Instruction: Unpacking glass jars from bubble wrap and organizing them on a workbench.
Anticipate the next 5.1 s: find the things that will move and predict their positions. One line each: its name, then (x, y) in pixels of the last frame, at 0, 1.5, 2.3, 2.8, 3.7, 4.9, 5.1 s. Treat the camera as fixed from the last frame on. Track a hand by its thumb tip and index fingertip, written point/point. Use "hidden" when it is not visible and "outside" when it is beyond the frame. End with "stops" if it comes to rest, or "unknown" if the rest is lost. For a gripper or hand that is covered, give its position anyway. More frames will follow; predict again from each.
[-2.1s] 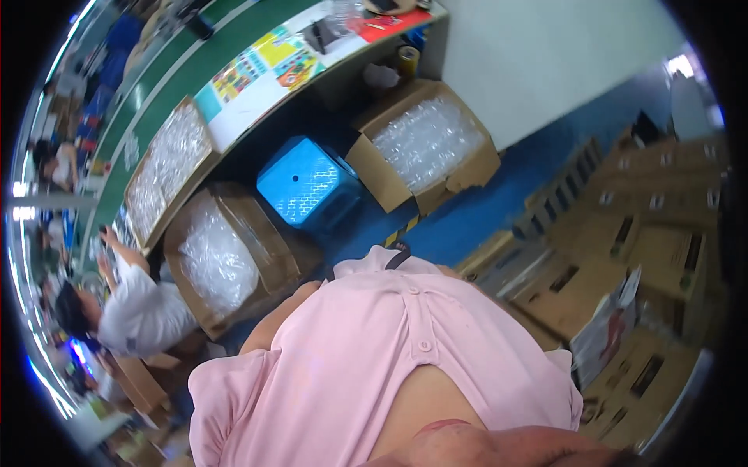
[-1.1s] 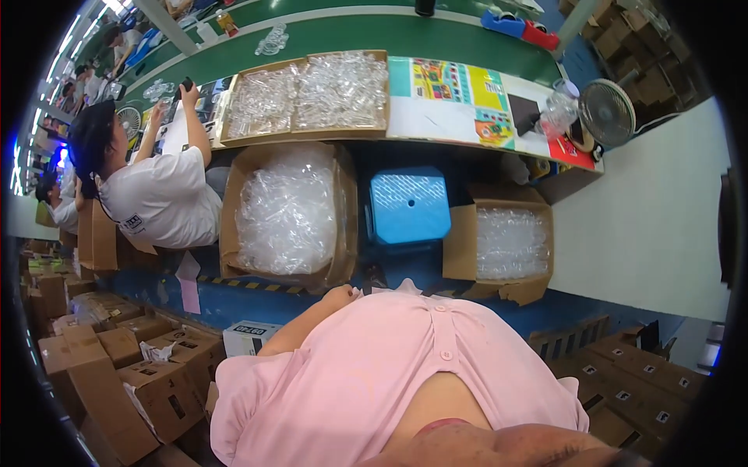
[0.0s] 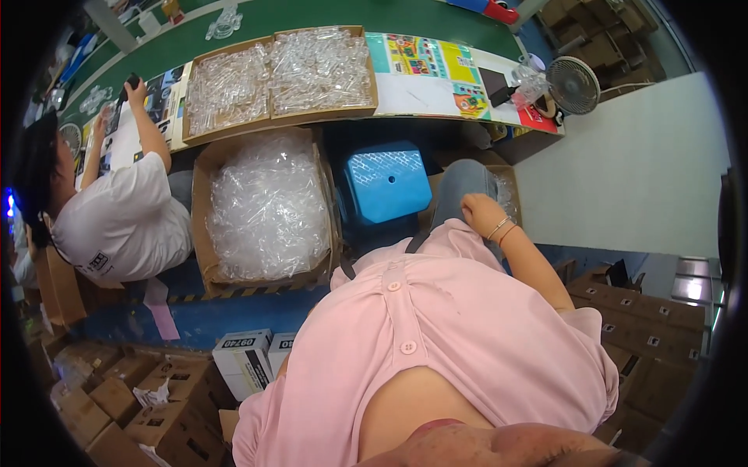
blue plastic stool: (388, 182) (374, 177) (367, 184) (369, 177) (396, 193) (356, 203) (356, 203)
left hand: (339, 293)/(338, 290) (383, 202)/(363, 201) (332, 219)/(335, 220) (369, 192)/(350, 204) (379, 240)/(383, 231) (365, 233)/(353, 233) (360, 231)/(350, 232)
right hand: (465, 211)/(465, 209) (420, 112)/(406, 98) (420, 107)/(412, 102) (423, 121)/(407, 107) (430, 119)/(415, 106) (423, 117)/(405, 108) (422, 116)/(404, 107)

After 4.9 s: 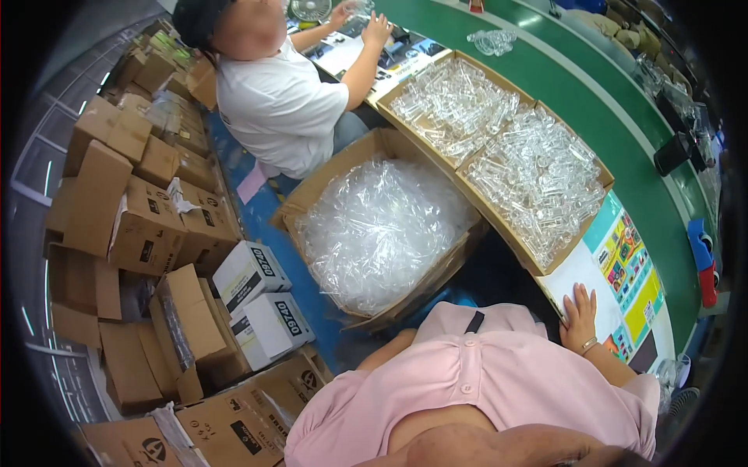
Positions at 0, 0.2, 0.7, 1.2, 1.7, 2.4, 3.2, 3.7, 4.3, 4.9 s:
left hand: (423, 335)/(417, 323) (423, 328)/(418, 319) (405, 328)/(400, 329) (387, 327)/(383, 326) (380, 312)/(373, 314) (365, 368)/(350, 368) (363, 376)/(357, 382) (295, 318)/(273, 312) (274, 297)/(268, 300) (328, 277)/(307, 281)
right hand: (567, 323)/(566, 299) (567, 322)/(566, 298) (561, 320)/(571, 289) (557, 327)/(562, 297) (565, 320)/(568, 288) (560, 313)/(567, 284) (556, 309)/(565, 281) (554, 300)/(560, 278) (558, 298)/(562, 274) (560, 296)/(564, 273)

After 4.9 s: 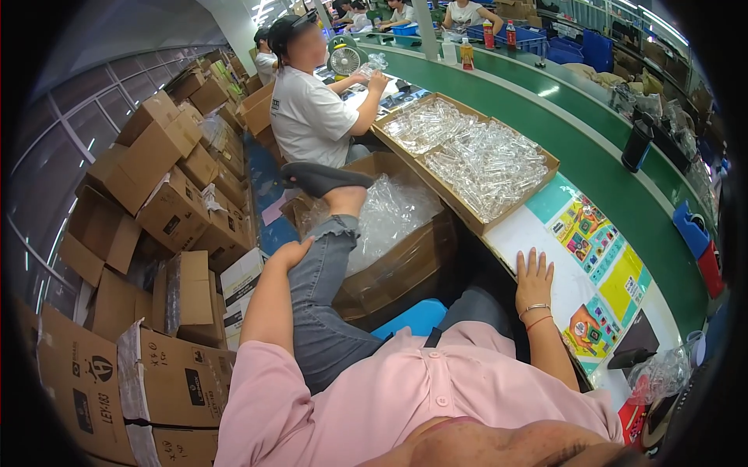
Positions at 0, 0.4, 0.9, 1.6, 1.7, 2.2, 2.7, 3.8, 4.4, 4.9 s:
left hand: (313, 237)/(298, 249) (362, 281)/(340, 281) (378, 281)/(361, 276) (498, 252)/(508, 241) (502, 231)/(513, 216) (501, 210)/(514, 189) (506, 192)/(511, 186) (500, 214)/(509, 209) (508, 212)/(512, 208) (515, 339)/(522, 337)
right hand: (523, 276)/(523, 252) (525, 279)/(523, 254) (524, 282)/(522, 256) (516, 284)/(516, 259) (513, 283)/(514, 259) (501, 293)/(510, 270) (512, 298)/(525, 269) (522, 310)/(531, 274) (522, 299)/(532, 266) (508, 396)/(524, 387)

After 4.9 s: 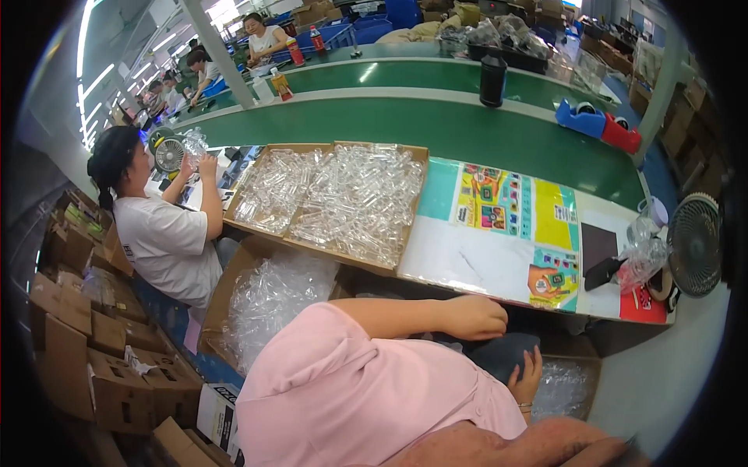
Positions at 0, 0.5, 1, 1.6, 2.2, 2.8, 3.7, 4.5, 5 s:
clear jar in plastic wrap: hidden hidden hidden (578, 384) (574, 366) (602, 399) (458, 182) (494, 3) (526, 22)
clear jar in plastic wrap: hidden hidden hidden (556, 386) (555, 367) (578, 394) (466, 148) (499, 66) (514, 104)
clear jar: hidden hidden hidden (534, 388) (534, 369) (549, 390) (476, 93) (499, 122) (500, 181)
clear jar: hidden hidden hidden (483, 388) (483, 373) (493, 384) (496, 28) (488, 188) (498, 206)
clear plastic bag: hidden hidden hidden hidden hidden hidden (509, 47) (498, 109) (502, 158)
left hand: (495, 338)/(499, 332) (513, 375)/(522, 371) (529, 375)/(536, 373) (541, 376)/(549, 362) (526, 375)/(541, 357) (528, 375)/(550, 361) (474, 7)/outside (501, 82)/(460, 24) (516, 190)/(496, 131)
right hand: (518, 368)/(526, 352) (511, 393)/(523, 391) (500, 368)/(494, 378) (523, 380)/(514, 389) (575, 363)/(565, 379) (593, 414)/(594, 401) (502, 201)/(477, 194) (472, 8)/outside (524, 5)/outside

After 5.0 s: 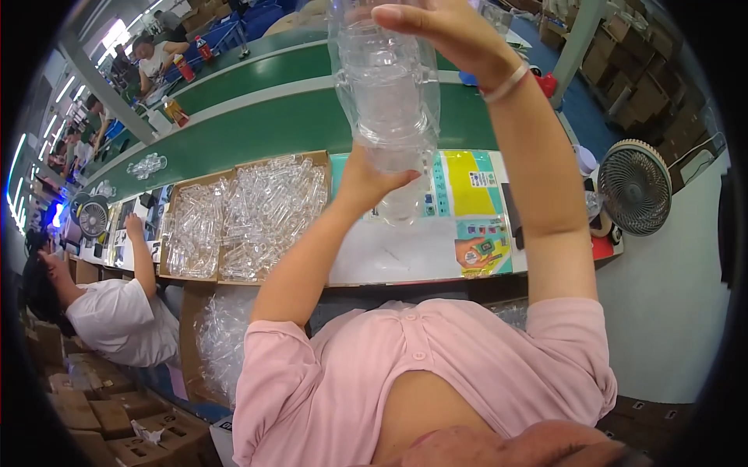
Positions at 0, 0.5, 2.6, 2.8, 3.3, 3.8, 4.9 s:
clear jar in plastic wrap: (380, 41) (550, 26) (473, 192) stops
clear jar in plastic wrap: (392, 111) (399, 112) (206, 20) (265, 111) (347, 199) stops
clear jar: (399, 175) (404, 172) (405, 148) (405, 148) (405, 148) (405, 148) (341, 70)
clear plastic bag: (395, 152) (398, 134) (404, 96) (395, 91) (408, 85) (537, 107) (428, 242)
left hand: (417, 182)/(384, 123) (428, 166)/(381, 124) (119, 9)/outside (229, 96)/(209, 73) (353, 207)/(332, 174) (388, 188)/(369, 113) (274, 13)/outside

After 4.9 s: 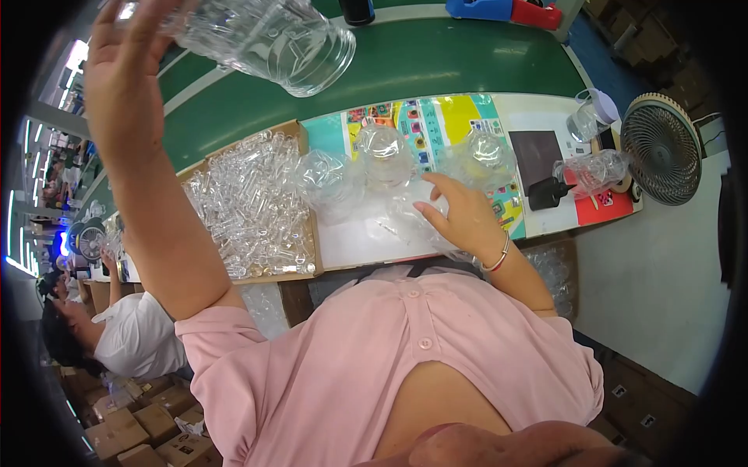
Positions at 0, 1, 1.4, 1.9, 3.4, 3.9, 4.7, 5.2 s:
clear jar: (269, 41) (328, 117) stops
clear jar: (385, 155) (385, 155) (385, 155) (389, 162) (416, 211) (416, 211) (431, 215) (394, 226)
clear plastic bag: (427, 222) (545, 230) (536, 290) (526, 281) (481, 239) (468, 230) (440, 229) (409, 246)
left hand: (154, 9)/outside (305, 138)/(302, 110) (293, 185)/(286, 151) (370, 172)/(396, 121) (331, 209)/(372, 209) (384, 205)/(384, 188) (389, 202)/(398, 191) (392, 231)/(383, 211)
right hand: (420, 210)/(425, 178) (586, 201)/(587, 182) (601, 271)/(595, 249) (588, 262)/(524, 258) (550, 221)/(547, 198) (559, 206)/(513, 193) (457, 229)/(451, 219) (441, 243)/(444, 223)

